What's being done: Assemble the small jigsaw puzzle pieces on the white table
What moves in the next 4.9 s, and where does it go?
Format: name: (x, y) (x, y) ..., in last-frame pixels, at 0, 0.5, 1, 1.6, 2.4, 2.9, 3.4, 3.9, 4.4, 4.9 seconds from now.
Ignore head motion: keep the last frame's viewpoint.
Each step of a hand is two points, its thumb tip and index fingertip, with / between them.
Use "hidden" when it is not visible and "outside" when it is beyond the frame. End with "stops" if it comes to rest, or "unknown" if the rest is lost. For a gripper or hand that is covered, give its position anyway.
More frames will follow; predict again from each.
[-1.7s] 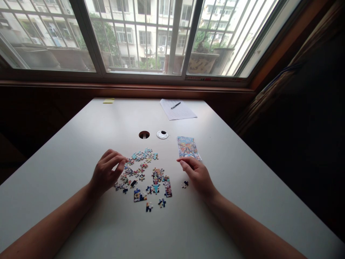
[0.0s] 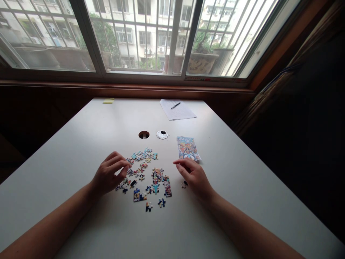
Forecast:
navy and white jigsaw piece: (149, 190) (149, 190) (148, 184) (144, 180) stops
left hand: (127, 167)/(132, 169) (137, 194)/(151, 192) (137, 192)/(151, 188) (133, 174)/(141, 171) (133, 167)/(138, 164) (136, 170)/(145, 165) (125, 157)/(131, 157) (113, 148)/(117, 147) (117, 150)/(120, 149) (117, 150)/(120, 149)

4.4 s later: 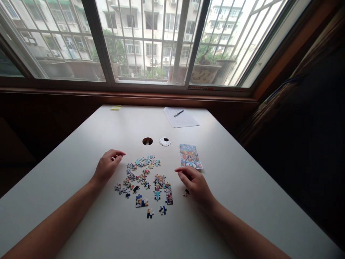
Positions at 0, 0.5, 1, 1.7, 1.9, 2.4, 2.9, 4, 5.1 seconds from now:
left hand: (122, 156)/(125, 155) (122, 156)/(125, 155) (121, 156)/(125, 155) (121, 156)/(124, 155) (121, 156)/(125, 155) (123, 157)/(126, 156) (123, 158)/(126, 156) (123, 161)/(127, 160) (130, 173)/(131, 171)
right hand: (180, 173)/(176, 172) (179, 172)/(175, 171) (179, 173)/(174, 171) (177, 173)/(173, 171) (177, 173)/(173, 172) (177, 174)/(173, 172) (177, 175)/(173, 173) (181, 161)/(175, 160) (183, 163)/(177, 162)

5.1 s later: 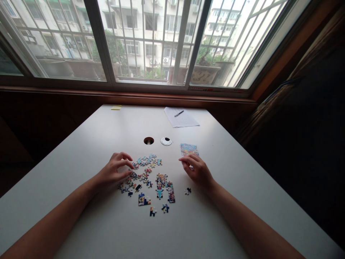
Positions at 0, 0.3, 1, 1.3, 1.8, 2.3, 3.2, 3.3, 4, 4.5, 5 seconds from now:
left hand: (132, 172)/(133, 170) (134, 176)/(134, 172) (135, 177)/(134, 173) (134, 177)/(134, 170) (129, 172)/(131, 171) (135, 178)/(134, 171) (134, 178)/(135, 172) (134, 178)/(135, 172) (133, 179)/(135, 171) (135, 181)/(135, 172) (134, 183)/(136, 174)
right hand: (184, 162)/(179, 161) (181, 169)/(176, 169) (178, 175)/(172, 174) stops

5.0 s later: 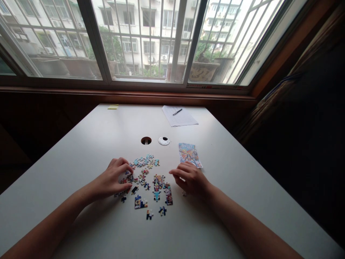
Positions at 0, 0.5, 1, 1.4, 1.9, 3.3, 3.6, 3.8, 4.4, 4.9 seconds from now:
dark multicolored jigsaw edge piece: (130, 177) (130, 177) (131, 175) (132, 175) (132, 175) (132, 174) (132, 173) (132, 171) (134, 168) (146, 165)
left hand: (131, 185)/(133, 175) (132, 182)/(132, 174) (132, 180)/(131, 174) (132, 180)/(131, 173) (131, 180)/(131, 172) (131, 176)/(131, 172) (130, 174)/(130, 172) (130, 171)/(130, 170) (133, 167)/(132, 169) (145, 164)/(143, 168)

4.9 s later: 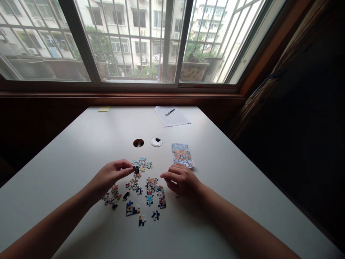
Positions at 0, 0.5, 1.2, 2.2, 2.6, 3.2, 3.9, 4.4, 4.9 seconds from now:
dark multicolored jigsaw edge piece: (136, 170) (155, 172) (159, 177) (163, 173) (162, 174) (161, 175) (160, 178) stops
left hand: (135, 169)/(134, 172) (156, 171)/(153, 172) (159, 177)/(156, 180) (147, 181)/(151, 181) (148, 185)/(154, 183) stops
right hand: (167, 178)/(161, 179) (165, 181)/(163, 165) (163, 184)/(160, 174) (167, 179)/(165, 171) (165, 178)/(163, 171) (166, 178)/(162, 171) (166, 182)/(162, 176) stops

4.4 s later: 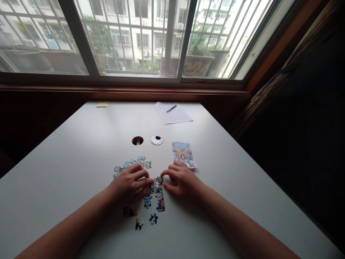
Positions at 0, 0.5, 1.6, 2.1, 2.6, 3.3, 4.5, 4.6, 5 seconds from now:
dark multicolored jigsaw edge piece: (160, 180) (160, 179) (159, 175) (159, 175) (159, 175) (158, 172) stops
left hand: (147, 185)/(154, 182) (146, 185)/(154, 183) (147, 185)/(155, 183) (146, 185)/(155, 182) (147, 185)/(155, 183) (147, 184)/(155, 181) (143, 173)/(150, 168) stops
right hand: (165, 184)/(162, 178) (165, 183)/(162, 176) (166, 178)/(167, 179) stops

